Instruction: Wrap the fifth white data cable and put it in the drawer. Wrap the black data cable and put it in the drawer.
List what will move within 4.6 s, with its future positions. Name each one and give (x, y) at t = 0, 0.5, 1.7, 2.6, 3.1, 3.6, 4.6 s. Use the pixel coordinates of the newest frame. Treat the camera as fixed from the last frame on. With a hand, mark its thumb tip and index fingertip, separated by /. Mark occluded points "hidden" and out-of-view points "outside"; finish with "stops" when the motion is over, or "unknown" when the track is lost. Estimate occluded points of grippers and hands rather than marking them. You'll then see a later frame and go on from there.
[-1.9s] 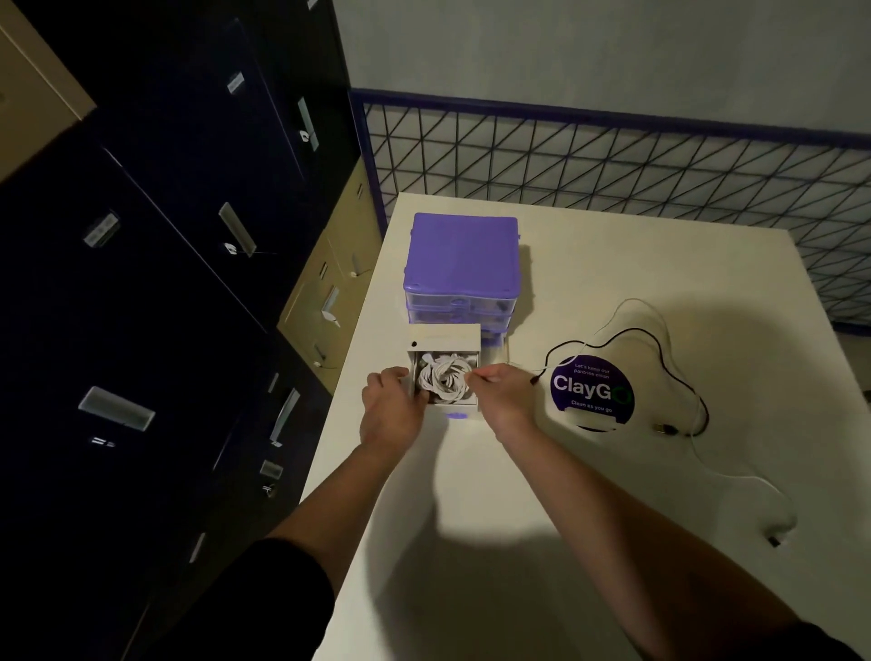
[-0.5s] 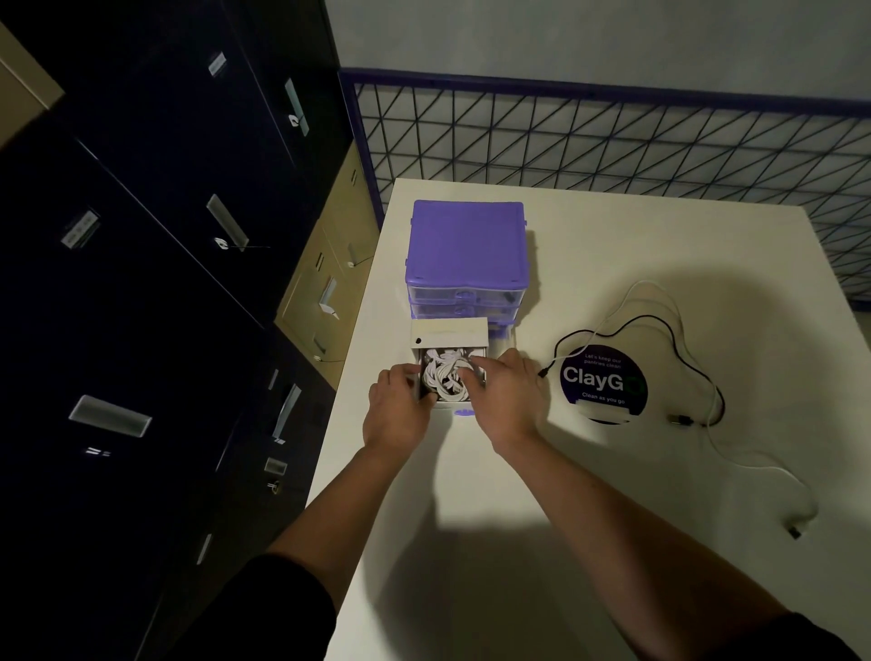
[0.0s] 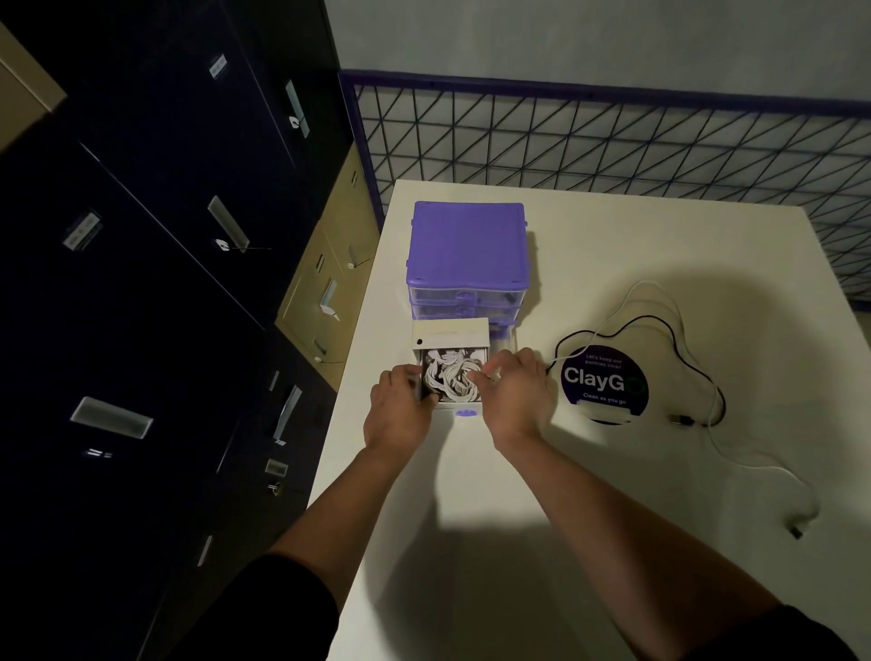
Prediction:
black data cable: (663, 326) (663, 326) (663, 326) (664, 321) (680, 336) (680, 365) (773, 453)
left hand: (431, 392)/(415, 369) (432, 392)/(415, 370) (428, 391)/(415, 368) (583, 436)/(572, 437) (653, 431)/(641, 445) (649, 399)/(650, 415) (725, 397)/(747, 446)
right hand: (473, 373)/(486, 371) (471, 372)/(482, 376) (466, 387)/(475, 381) (694, 422)/(682, 398) (658, 431)/(654, 429) (665, 444)/(660, 421) (743, 398)/(737, 403)

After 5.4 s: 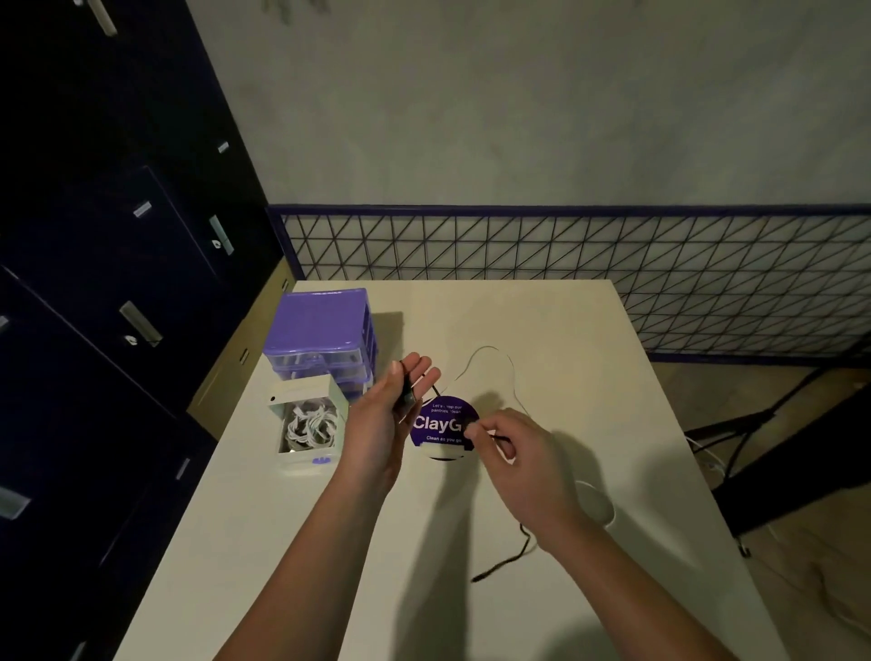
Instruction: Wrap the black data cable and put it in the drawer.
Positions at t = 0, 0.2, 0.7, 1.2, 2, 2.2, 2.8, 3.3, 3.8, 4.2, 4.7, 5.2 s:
black data cable: (465, 425) (469, 422) (483, 413) (475, 403) (491, 393) (475, 378) (485, 399) (489, 395) (485, 409) (491, 403) (504, 407) (499, 405)
left hand: (400, 366)/(423, 357) (431, 377)/(449, 381) (457, 404)/(477, 425) (448, 383)/(458, 403) (469, 382)/(480, 398) (449, 364)/(461, 364) (478, 383)/(493, 391) (476, 385)/(479, 415) (479, 385)/(477, 419) (473, 375)/(486, 408) (475, 388)/(491, 388) (485, 389)/(488, 378)
right hand: (475, 426)/(474, 437) (470, 426)/(467, 431) (484, 398)/(482, 398) (496, 396)/(477, 383) (518, 385)/(509, 385) (521, 394)/(508, 387) (497, 419)/(501, 429) (510, 387)/(494, 380) (501, 404)/(478, 397) (502, 391)/(489, 394) (514, 390)/(508, 400) (506, 392)/(496, 399)

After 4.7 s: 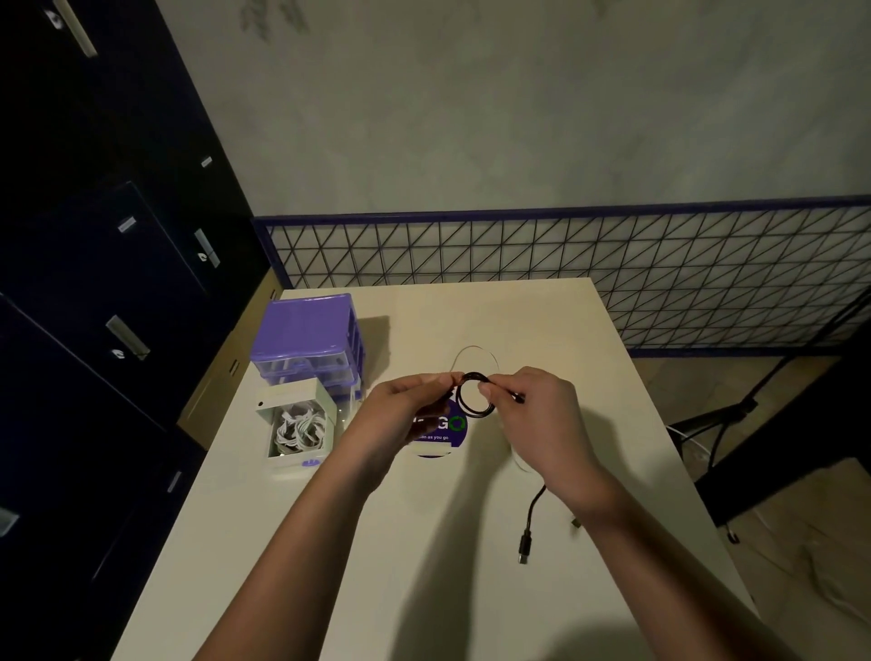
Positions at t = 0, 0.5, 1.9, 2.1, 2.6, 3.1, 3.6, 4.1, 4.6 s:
black data cable: (476, 395) (471, 393) (438, 378) (437, 382) (469, 387) (470, 392) (454, 377) (419, 370) (444, 381)
left hand: (449, 379)/(466, 379) (459, 380)/(462, 369) (415, 372)/(427, 377) (414, 374)/(427, 379) (442, 392)/(451, 401) (447, 390)/(454, 402) (431, 372)/(440, 380) (396, 358)/(409, 363) (423, 371)/(436, 378)
right hand: (487, 381)/(483, 391) (479, 382)/(471, 390) (471, 425)/(453, 432) (469, 440)/(453, 450) (495, 375)/(476, 375) (483, 389)/(464, 391) (448, 448)/(443, 429) (477, 467)/(479, 475) (442, 402)/(450, 404)

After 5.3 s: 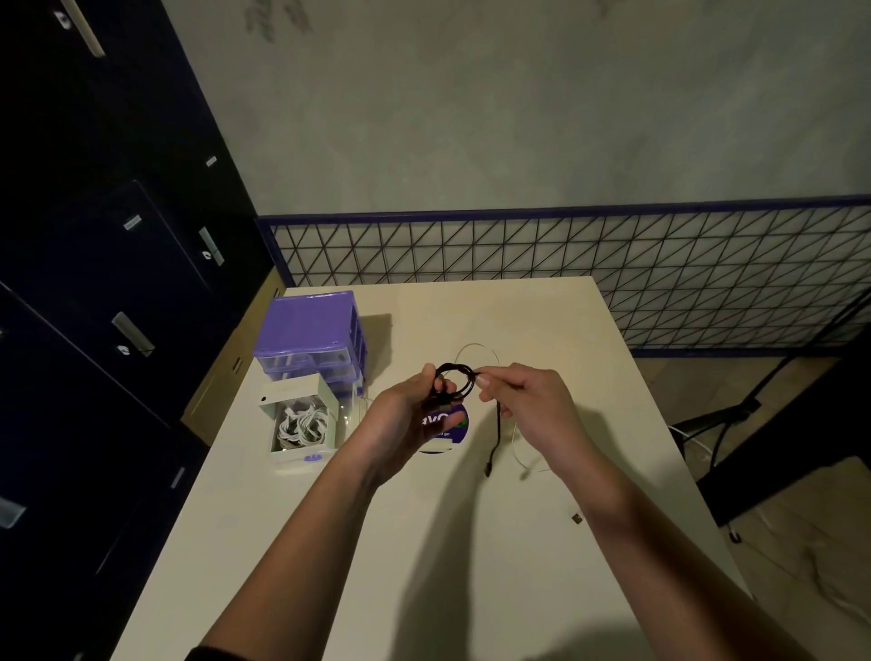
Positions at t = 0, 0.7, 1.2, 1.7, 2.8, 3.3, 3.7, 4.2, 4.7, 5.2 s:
black data cable: (456, 383) (458, 384) (464, 384) (474, 384) (435, 372) (443, 377) (456, 378) (453, 381) (453, 391) (452, 401)
left hand: (437, 368)/(445, 390) (435, 373)/(445, 391) (443, 374)/(446, 383) (451, 369)/(452, 383) (416, 350)/(422, 358) (427, 354)/(432, 362) (444, 350)/(454, 386) (442, 356)/(440, 390) (439, 367)/(452, 386) (461, 376)/(461, 408)
right hand: (483, 376)/(471, 371) (494, 390)/(479, 383) (498, 374)/(485, 368) (483, 384)/(459, 369) (477, 452)/(470, 438) (450, 408)/(455, 410) (475, 387)/(477, 392) (480, 380)/(482, 385) stops

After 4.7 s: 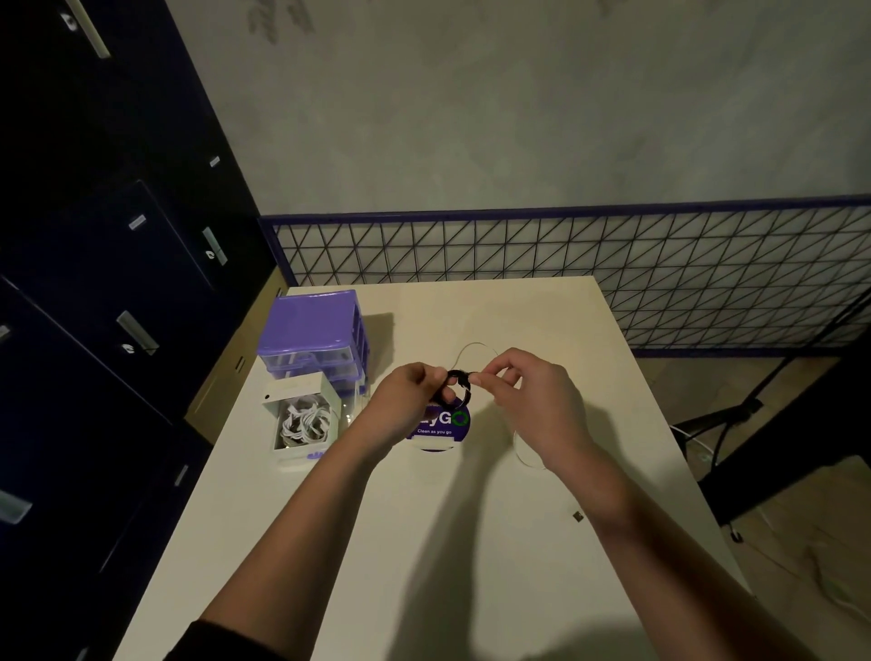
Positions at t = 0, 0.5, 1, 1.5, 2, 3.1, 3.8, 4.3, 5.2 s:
left hand: (441, 365)/(454, 384) (462, 374)/(463, 405) (447, 389)/(452, 396) (449, 390)/(454, 390) (450, 386)/(454, 382) (427, 365)/(432, 364) (446, 368)/(454, 382) (438, 372)/(449, 385) (443, 366)/(453, 365)
right hand: (474, 373)/(486, 380) (479, 373)/(482, 376) (498, 383)/(488, 378) (480, 380)/(474, 376) (476, 382)/(472, 384) (451, 436)/(449, 420) (468, 394)/(464, 397) (475, 389)/(470, 384) (485, 359)/(474, 346)

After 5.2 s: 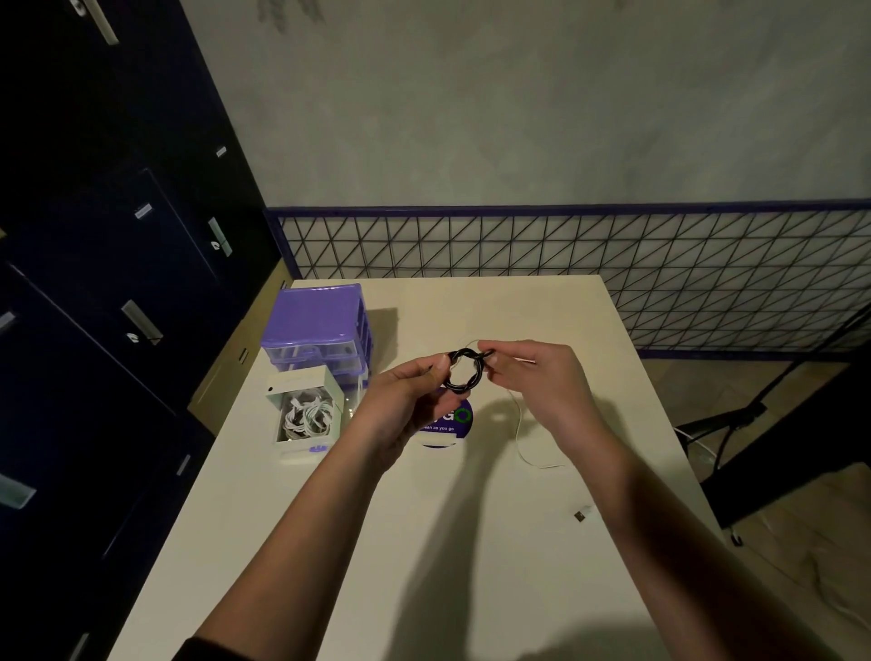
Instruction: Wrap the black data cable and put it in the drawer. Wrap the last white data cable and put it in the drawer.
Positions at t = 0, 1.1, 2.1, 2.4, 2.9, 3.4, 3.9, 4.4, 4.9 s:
black data cable: (464, 371) (467, 376) (446, 373) (410, 389) (331, 405) (301, 413) (300, 413) (303, 407) (303, 407)
left hand: (448, 362)/(459, 361) (448, 361)/(456, 364) (432, 360)/(446, 372) (395, 377)/(409, 385) (323, 410)/(326, 410) (285, 430)/(284, 421) (289, 430)/(274, 418) (324, 437)/(318, 428) (449, 482)/(453, 488)
right hand: (491, 356)/(480, 343) (463, 384)/(451, 391) (452, 384)/(450, 387) (417, 408)/(412, 399) (334, 407)/(323, 415) (301, 400)/(311, 408) (303, 394)/(310, 405) (402, 423)/(400, 438) (558, 492)/(540, 494)

